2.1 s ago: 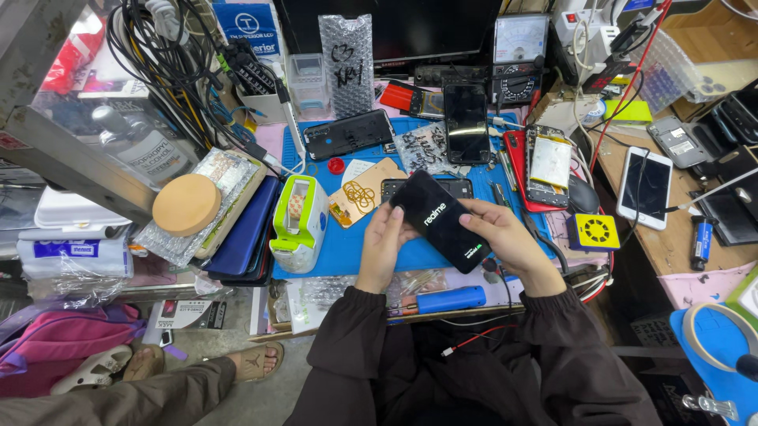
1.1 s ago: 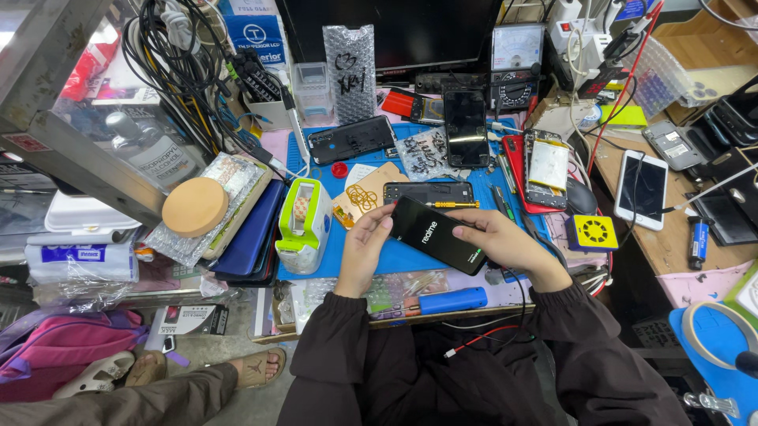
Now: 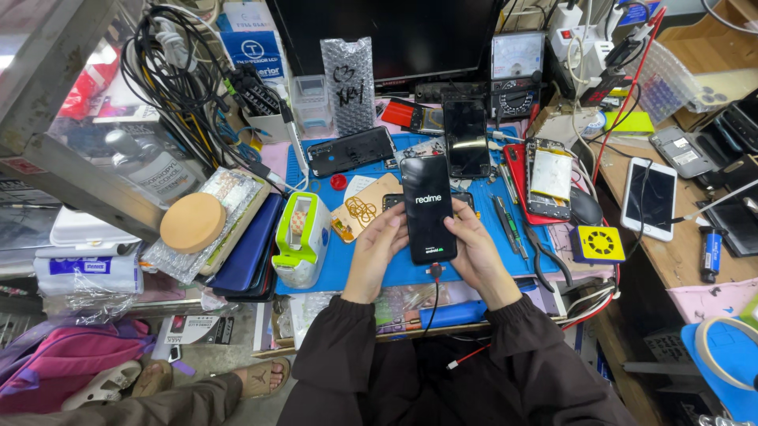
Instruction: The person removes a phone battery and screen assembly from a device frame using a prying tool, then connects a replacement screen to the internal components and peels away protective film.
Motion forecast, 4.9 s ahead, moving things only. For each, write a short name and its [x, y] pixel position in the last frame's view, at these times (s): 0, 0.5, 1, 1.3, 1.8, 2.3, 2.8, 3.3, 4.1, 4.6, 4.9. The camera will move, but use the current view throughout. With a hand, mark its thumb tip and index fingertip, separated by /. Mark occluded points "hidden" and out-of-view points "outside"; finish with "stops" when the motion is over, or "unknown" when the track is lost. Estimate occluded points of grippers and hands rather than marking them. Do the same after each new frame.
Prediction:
black realme phone with exposed battery: [429, 208] [438, 202] [428, 211] [429, 211] [428, 214] [433, 212] [438, 220] [433, 253] [428, 245] [425, 266] [427, 265]
black charging cable with red plug: [437, 290] [438, 284] [435, 290] [439, 290] [442, 292] [452, 290] [474, 293] [514, 305] [524, 313] [509, 259] [509, 259]
left hand: [395, 220]/[408, 206] [404, 220]/[419, 208] [400, 221]/[416, 212] [402, 223]/[416, 213] [403, 224]/[418, 219] [409, 226]/[419, 218] [413, 233]/[422, 223] [366, 230]/[375, 215] [374, 245]/[378, 227] [377, 252]/[376, 235] [402, 276]/[397, 254]
right hand: [449, 218]/[443, 200] [452, 220]/[448, 199] [450, 226]/[441, 203] [441, 235]/[440, 201] [457, 221]/[442, 202] [460, 218]/[447, 200] [453, 234]/[446, 202] [454, 256]/[437, 224] [455, 251]/[435, 219] [454, 279]/[425, 264] [454, 281]/[426, 266]

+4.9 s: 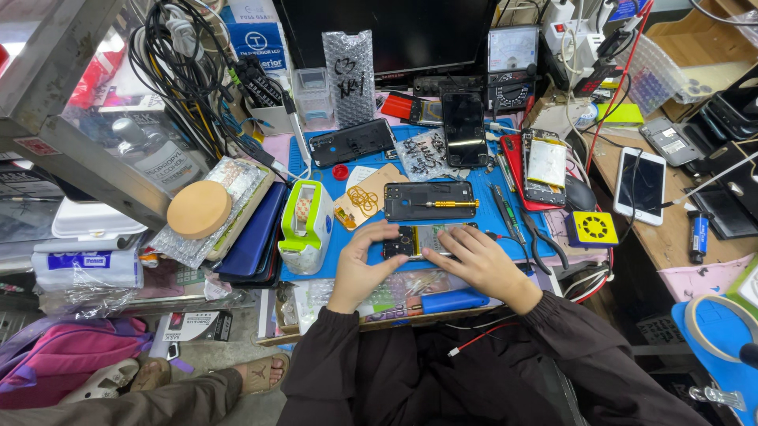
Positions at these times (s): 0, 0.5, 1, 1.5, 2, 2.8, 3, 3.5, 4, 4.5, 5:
black phone back cover: [429, 200] [429, 200] [429, 200] [429, 200] [429, 200] [429, 200] [429, 200] [429, 200] [432, 196] [426, 180] [413, 194]
gold precision screwdriver: [450, 204] [450, 204] [450, 204] [442, 200] [354, 201] [362, 211] [364, 212] [364, 204] [360, 205] [355, 206] [351, 207]
left hand: [402, 260]/[397, 239] [405, 267]/[403, 255] [403, 263]/[405, 256] [366, 213]/[367, 201] [353, 219]/[333, 184] [354, 213]/[356, 193] [355, 214]/[358, 195] [381, 219]/[383, 207] [379, 220]/[381, 207] [378, 218]/[382, 206] [401, 213]/[378, 193]
right hand: [453, 264]/[425, 249] [458, 267]/[432, 245] [459, 267]/[433, 248] [452, 206]/[450, 199] [370, 197]/[372, 195] [445, 190]/[443, 181] [441, 188]/[443, 184] [485, 207]/[485, 203] [473, 217]/[445, 183] [457, 218]/[458, 170] [441, 237]/[443, 188]

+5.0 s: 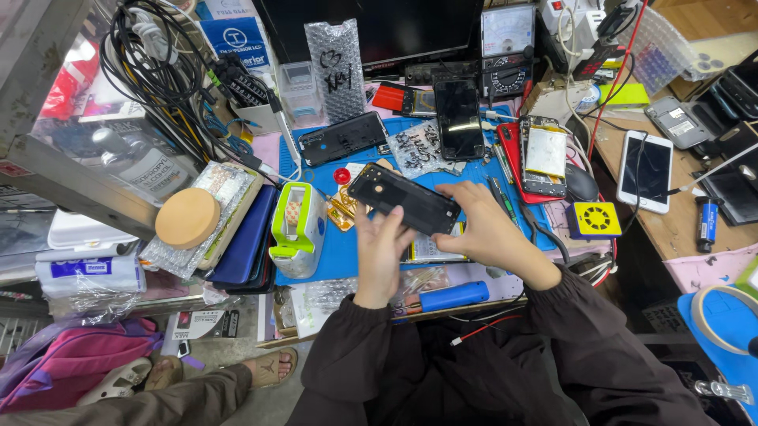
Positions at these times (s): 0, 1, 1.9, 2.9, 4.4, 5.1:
black phone back cover: [404, 200] [402, 222] [470, 160] [413, 166] [400, 189] [395, 188]
left hand: [396, 215]/[372, 194] [406, 224]/[382, 188] [416, 208]/[440, 153] [385, 180]/[377, 169] [335, 194]/[348, 188] [325, 198]/[343, 185]
right hand: [437, 240]/[438, 189] [454, 186]/[453, 182] [434, 178]/[443, 190] [450, 189]/[449, 181] [487, 196]/[477, 189] [533, 365]/[529, 357]

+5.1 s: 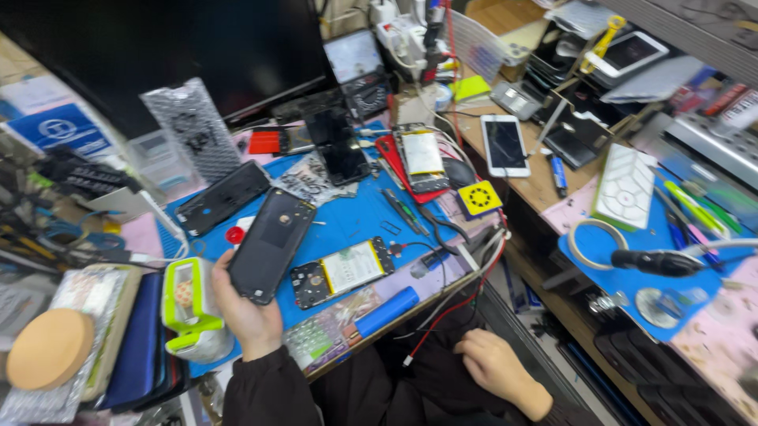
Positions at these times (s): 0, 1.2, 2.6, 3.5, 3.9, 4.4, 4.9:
black phone back cover: [271, 245] [276, 254] [316, 248] [352, 286] [355, 284] [356, 292] [350, 294]
green cleaning brush: hidden hidden hidden [357, 353] [373, 318] [371, 328] [383, 286]
left hand: [212, 273]/[229, 252] [215, 273]/[235, 256] [287, 284]/[286, 262] [330, 322]/[334, 294] [335, 322]/[338, 293] [341, 326]/[343, 299] [337, 327]/[338, 301]
right hand: [466, 355]/[461, 349] [726, 312]/outside unknown

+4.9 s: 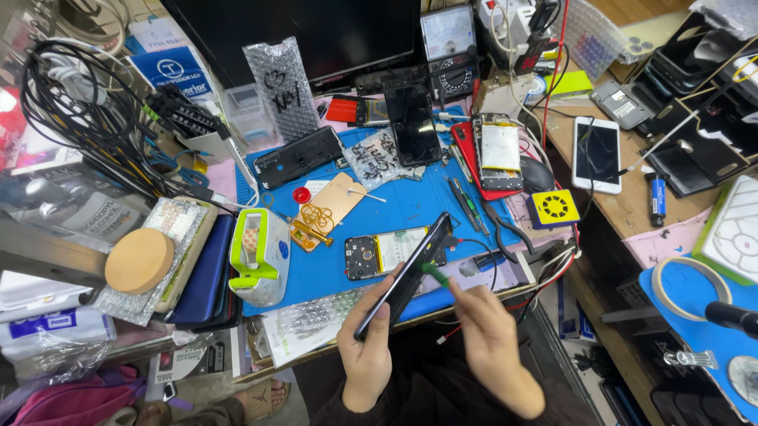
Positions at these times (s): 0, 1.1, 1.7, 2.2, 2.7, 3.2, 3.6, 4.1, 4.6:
black phone back cover: [404, 276] [394, 284] [393, 298] [390, 290] [391, 278] [385, 268] [391, 259] [405, 253] [363, 261]
green cleaning brush: [437, 275] [485, 265] [409, 313] [440, 275] [399, 296] [385, 320] [403, 294] [444, 260] [438, 269]
left hand: [385, 305]/[390, 280] [371, 314]/[376, 289] [375, 329]/[381, 304] [356, 318]/[362, 292] [325, 318]/[356, 289] [304, 306]/[351, 285] [317, 304]/[357, 286] [352, 301]/[362, 265] [350, 293]/[403, 262]
right hand: [454, 321]/[445, 296] [494, 298]/[494, 271] [443, 328]/[436, 305] [453, 319]/[444, 294] [432, 321]/[420, 297] [428, 334]/[409, 311] [429, 333]/[411, 308] [422, 294]/[424, 277] [430, 292]/[443, 264]

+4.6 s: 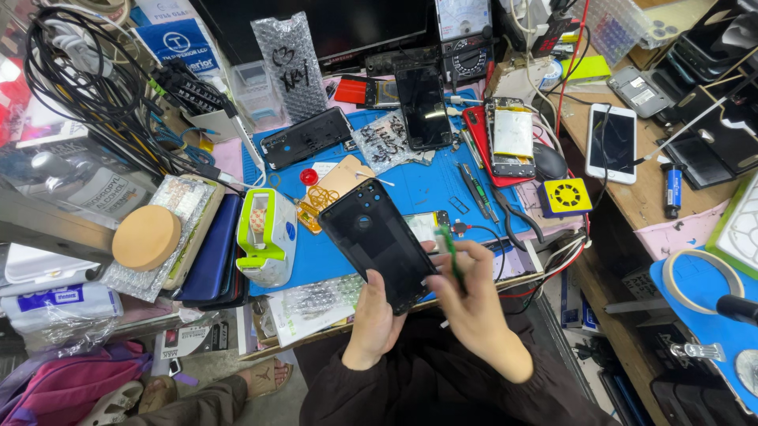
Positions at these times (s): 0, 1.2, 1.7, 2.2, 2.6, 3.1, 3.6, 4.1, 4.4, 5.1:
black phone back cover: [377, 245] [388, 265] [373, 262] [366, 256] [361, 254] [363, 260] [357, 269] [384, 266] [361, 256] [380, 275]
green cleaning brush: [451, 256] [431, 301] [442, 296] [400, 316] [401, 318] [397, 312] [419, 303] [444, 254] [435, 260] [436, 261]
left hand: [363, 276]/[417, 247] [354, 310]/[419, 242] [341, 295]/[416, 243] [336, 280]/[409, 243] [340, 265]/[401, 238] [332, 280]/[400, 241] [360, 296]/[381, 231] [372, 276]/[364, 254] [360, 269]/[343, 248] [375, 287]/[371, 272]
right hand: [443, 278]/[456, 250] [452, 317]/[452, 307] [451, 325]/[449, 314] [421, 334]/[419, 320] [423, 333]/[419, 322] [421, 333]/[414, 323] [435, 322]/[428, 312] [440, 268]/[444, 255] [451, 272]/[448, 252] [443, 284]/[442, 268]

